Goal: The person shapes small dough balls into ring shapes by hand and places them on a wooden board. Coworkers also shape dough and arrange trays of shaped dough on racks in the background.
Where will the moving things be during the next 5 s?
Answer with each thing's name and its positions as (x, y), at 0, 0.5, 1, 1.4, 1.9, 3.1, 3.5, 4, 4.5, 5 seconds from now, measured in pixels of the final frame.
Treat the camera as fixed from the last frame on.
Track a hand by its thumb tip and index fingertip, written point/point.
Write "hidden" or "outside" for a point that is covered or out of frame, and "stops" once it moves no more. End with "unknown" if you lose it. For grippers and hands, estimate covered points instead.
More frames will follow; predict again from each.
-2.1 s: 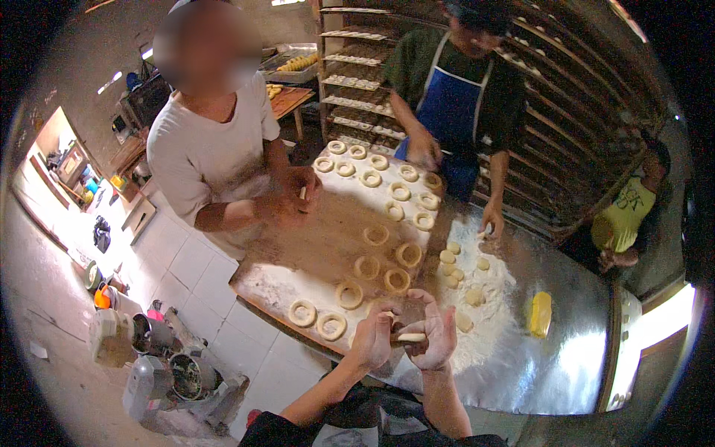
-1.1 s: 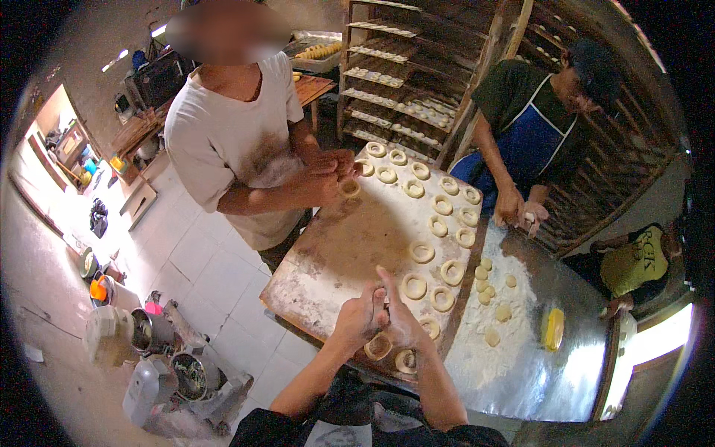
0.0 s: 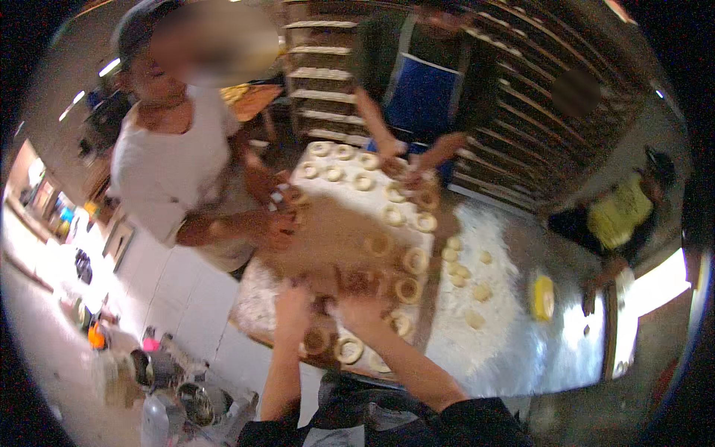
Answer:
dough piece shaped into a ring: (474, 320) (472, 317) (474, 332) (479, 339) (483, 342) (478, 340) (434, 353) (327, 357) (295, 336) (283, 330)
left hand: (305, 301)/(305, 283) (403, 316)/(398, 300) (455, 334)/(459, 321) (454, 335)/(464, 327) (466, 349)/(468, 337) (459, 334)/(464, 318) (416, 333)/(407, 322) (324, 334)/(324, 327) (295, 319)/(296, 315) (272, 319)/(252, 305)
right hand: (326, 300)/(335, 263) (470, 320)/(472, 310) (472, 334)/(474, 325) (479, 345)/(481, 338) (490, 331)/(497, 318) (470, 340)/(467, 316) (447, 323)/(426, 306) (328, 354)/(324, 310) (299, 324)/(292, 302) (293, 309)/(302, 272)

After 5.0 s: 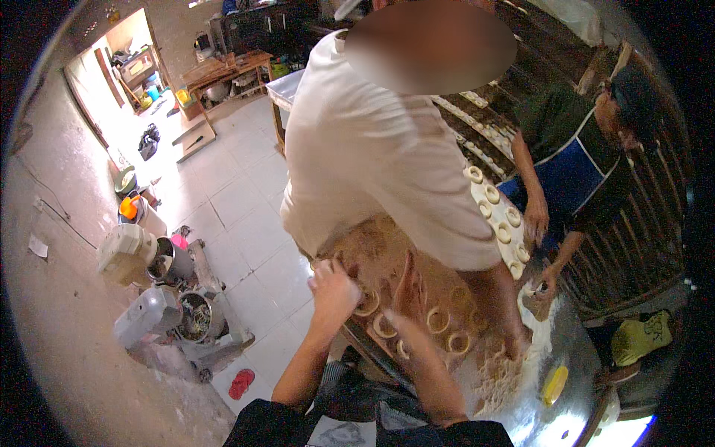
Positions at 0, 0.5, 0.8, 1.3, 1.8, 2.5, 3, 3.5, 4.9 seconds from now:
dough piece shaped into a ring: hidden hidden (491, 362) (506, 381) (519, 378) (478, 334) (451, 285) (434, 272) (449, 289)
dough piece shaped into a ring: hidden hidden hidden (522, 351) (522, 351) (522, 351) (522, 351) (522, 351) (516, 381)
left hand: (347, 284)/(334, 262) (349, 301)/(351, 281) (408, 315)/(414, 304) (494, 377)/(490, 371) (498, 373)/(516, 360) (465, 320)/(461, 312) (445, 277)/(440, 274) (431, 255)/(426, 237) (516, 383)/(512, 373)
right hand: (381, 285)/(406, 257) (364, 315)/(377, 290) (479, 363)/(485, 357) (495, 380)/(504, 370) (506, 380)/(512, 360) (484, 325)/(484, 297) (460, 283)/(457, 260) (451, 262)/(482, 247) (520, 382)/(529, 369)

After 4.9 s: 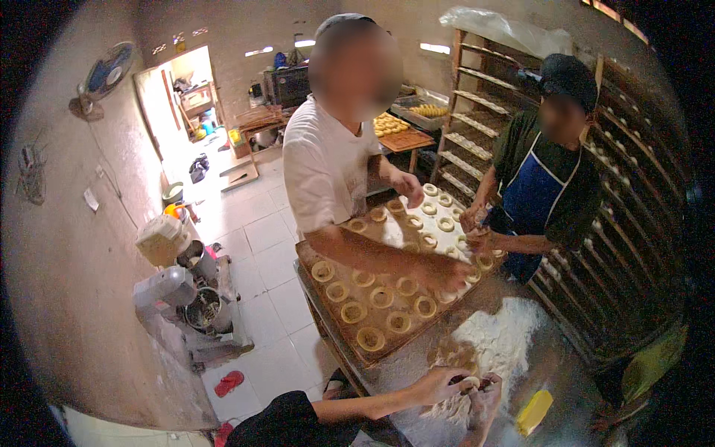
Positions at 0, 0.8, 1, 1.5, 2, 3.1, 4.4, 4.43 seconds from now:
dough piece shaped into a ring: (469, 383) (432, 349) (417, 341) (372, 284) (357, 259) (346, 258) stops
left hand: (469, 384)/(468, 376) (429, 350)/(435, 335) (410, 332)/(415, 319) (369, 269)/(371, 271) (358, 260)/(357, 241) (335, 281)/(341, 264) (390, 392)/(396, 384) (391, 391)/(396, 384)
right hand: (472, 382)/(487, 373) (460, 346)/(442, 333) (431, 330)/(415, 322) (377, 278)/(386, 267) (365, 248)/(373, 247) (408, 347)/(422, 334) outside outside

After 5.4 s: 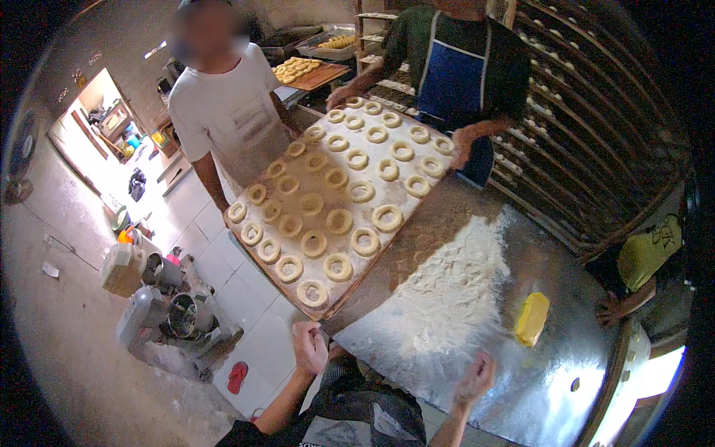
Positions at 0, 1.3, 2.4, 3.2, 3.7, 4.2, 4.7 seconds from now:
dough piece shaped into a ring: hidden (397, 275) (436, 325) (452, 319) (441, 323) (418, 324) (366, 318)
dough piece shaped into a ring: hidden (451, 302) (424, 303) stops
left hand: (316, 335)/(317, 327) (397, 281)/(402, 273) (427, 324)/(425, 318) (444, 322)/(439, 314) (428, 329)/(432, 314) (411, 324)/(410, 311) (369, 307)/(367, 299)
right hand: (477, 362)/(477, 356) (448, 302)/(457, 294) (430, 334)/(435, 322) (443, 323)/(453, 309) (436, 323)/(453, 292) (412, 325)/(416, 307) (375, 304)/(373, 285)

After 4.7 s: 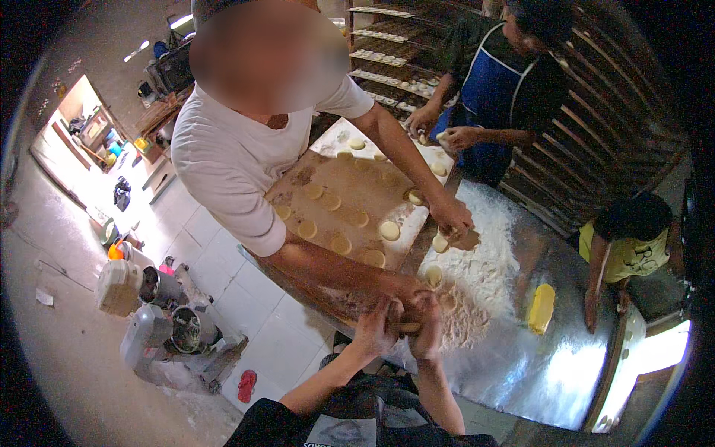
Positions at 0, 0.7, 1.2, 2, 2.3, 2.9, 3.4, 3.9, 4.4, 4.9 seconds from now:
dough piece shaped into a ring: (409, 327) (373, 291) (354, 294) stops
dough piece shaped into a ring: (447, 303) (447, 303) (447, 303) (483, 316) (480, 323) (472, 321) (421, 312) (389, 286) (390, 282) (385, 266)
left hand: (400, 313)/(397, 305) (370, 280)/(367, 267) (345, 284)/(344, 261) (466, 299)/(469, 295) (468, 321)/(467, 315) (456, 319)/(466, 299) (418, 292)/(415, 288) (385, 270)/(386, 270) (389, 260)/(389, 262) (371, 267)/(376, 237)
right hand: (410, 311)/(404, 292) (383, 281)/(395, 273) (370, 290)/(391, 273) (479, 315)/(485, 309) (476, 326)/(482, 318) (478, 327)/(474, 299) (456, 292)/(435, 272) (407, 276)/(404, 259) (412, 269)/(410, 254) (387, 271)/(418, 248)

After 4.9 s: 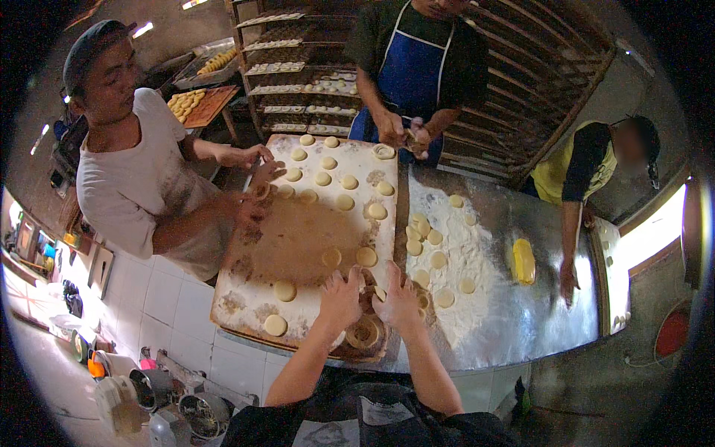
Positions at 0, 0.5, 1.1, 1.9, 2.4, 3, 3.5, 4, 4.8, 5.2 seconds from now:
dough piece shaped into a ring: hidden hidden (456, 303) (471, 302) (468, 312) (440, 313) (389, 309) (391, 290) (385, 279) (384, 273)
left hand: (358, 297)/(351, 265) (355, 290)/(350, 261) (333, 261)/(325, 250) (445, 315)/(446, 303) (473, 314)/(472, 304) (441, 320)/(442, 301) (380, 317)/(390, 291) (381, 282)/(380, 274) (380, 263)/(382, 262) (383, 264)/(384, 259)
right hand: (375, 293)/(396, 260) (375, 284)/(387, 258) (452, 302)/(456, 291) (470, 306)/(475, 296) (469, 303)/(473, 286) (458, 299)/(446, 295) (407, 305)/(398, 297) (405, 283)/(394, 264) (398, 266)/(393, 250) (390, 268)/(390, 253)

